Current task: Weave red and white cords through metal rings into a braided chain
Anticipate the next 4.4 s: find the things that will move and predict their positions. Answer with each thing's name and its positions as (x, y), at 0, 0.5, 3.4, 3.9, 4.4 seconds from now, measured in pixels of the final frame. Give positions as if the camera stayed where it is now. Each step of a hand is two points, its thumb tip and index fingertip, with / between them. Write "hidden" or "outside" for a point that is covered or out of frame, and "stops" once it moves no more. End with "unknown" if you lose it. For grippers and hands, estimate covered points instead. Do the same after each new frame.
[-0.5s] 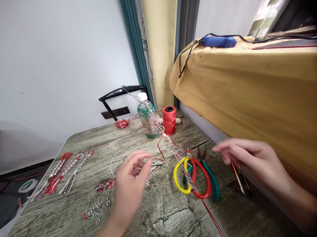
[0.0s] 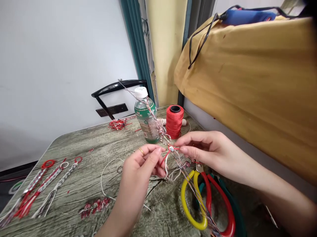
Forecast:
red cord: (167, 153) (171, 148) (157, 192) (167, 187) (178, 182)
left hand: (163, 149)/(167, 152) (171, 151)/(172, 155) unknown
right hand: (181, 149)/(175, 150) (179, 149)/(170, 151) outside unknown

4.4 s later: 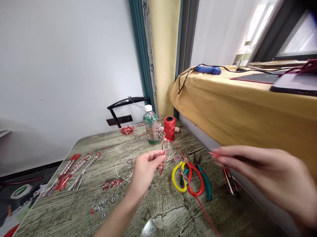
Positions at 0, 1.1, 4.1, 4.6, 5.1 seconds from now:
left hand: (167, 156)/(166, 153) (170, 148)/(171, 147) unknown

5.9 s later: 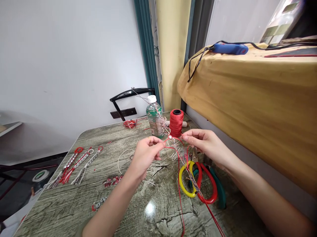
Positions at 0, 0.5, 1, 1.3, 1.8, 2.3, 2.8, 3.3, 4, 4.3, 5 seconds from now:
red cord: (174, 139) (178, 157) (176, 156) (178, 155) (181, 152) (181, 151) (181, 151) (181, 153) (181, 152) (180, 152) (187, 169)
small metal nut ring: hidden hidden hidden (158, 171) (175, 159) (179, 160) (180, 163) (180, 163) (184, 164) (184, 164) (190, 161)
left hand: (168, 143)/(166, 146) (111, 165)/(111, 164) (117, 192)/(117, 193) (157, 172)/(151, 165) (179, 161)/(173, 158) (177, 158)/(176, 157) (184, 168)/(178, 160) (183, 166)/(178, 159) (184, 167)/(183, 163) (179, 171)/(191, 168) (174, 191)/(185, 184)
right hand: (183, 136)/(181, 142) (198, 133)/(193, 126) (191, 150)/(189, 145) (187, 159)/(185, 160) (191, 160)/(188, 163) (190, 162)/(186, 165) (188, 163)/(188, 167) (187, 162)/(186, 165) (187, 167)/(185, 159) (185, 167)/(180, 159) (192, 163)/(189, 161)

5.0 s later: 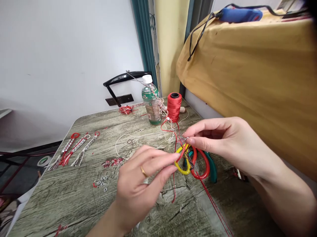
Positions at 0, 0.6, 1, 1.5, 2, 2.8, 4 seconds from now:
red cord: (182, 147) (180, 138) (177, 136) (179, 137) (180, 130) stops
small metal nut ring: (186, 139) (188, 148) (187, 144) (187, 143) (187, 144) (181, 139) (180, 138)
left hand: (169, 168)/(180, 160) (170, 199)/(173, 203) (165, 177)/(172, 180) (171, 185)/(173, 190) (183, 146)/(196, 139) (178, 143)/(183, 139) (176, 141)/(166, 139)
right hand: (188, 141)/(186, 139) (190, 151)/(188, 137) (191, 149)/(188, 146) (188, 145)/(186, 139) (190, 146)/(195, 135) (185, 146)/(178, 149) (185, 144)/(182, 145)

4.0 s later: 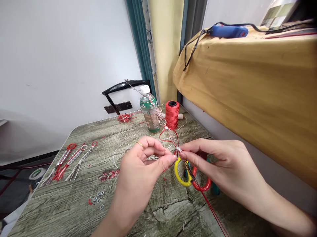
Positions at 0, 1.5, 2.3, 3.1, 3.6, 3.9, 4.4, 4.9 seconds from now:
red cord: (177, 144) (177, 149) (181, 153) (179, 148) (176, 149) stops
small metal nut ring: (179, 150) (178, 163) (180, 163) (181, 157) (177, 155) (175, 155) (181, 168) (180, 166)
left hand: (175, 154)/(164, 151) (178, 164)/(177, 163) (181, 163)/(179, 164) (167, 146)/(173, 157) (170, 160)/(169, 146) (176, 157)/(176, 154) (180, 166)/(180, 162) (180, 165)/(180, 165)
right hand: (184, 156)/(181, 157) (182, 161)/(183, 168) (235, 110)/(230, 106) (186, 157)/(186, 163) (188, 152)/(190, 156) (187, 154)/(188, 156) (189, 160)/(192, 160) (191, 159)/(191, 165)

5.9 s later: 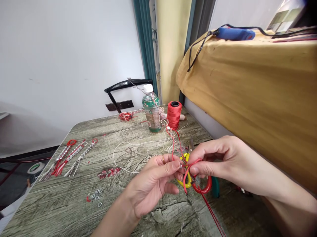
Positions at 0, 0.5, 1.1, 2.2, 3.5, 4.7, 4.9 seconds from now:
small metal nut ring: (181, 165) (180, 165) (179, 163) (179, 160) (181, 157) (183, 154) (184, 152)
left hand: (181, 163)/(181, 162) (180, 162)/(183, 162) (179, 161)/(183, 161) (177, 158)/(179, 157) (179, 158)/(181, 158) (171, 169)/(175, 178) (153, 192)/(151, 201)
right hand: (191, 171)/(188, 172) (189, 168)/(190, 169) (188, 163)/(187, 168) (184, 165)/(185, 171) (184, 161)/(178, 158) (185, 156)/(181, 157) (187, 155)/(182, 155)

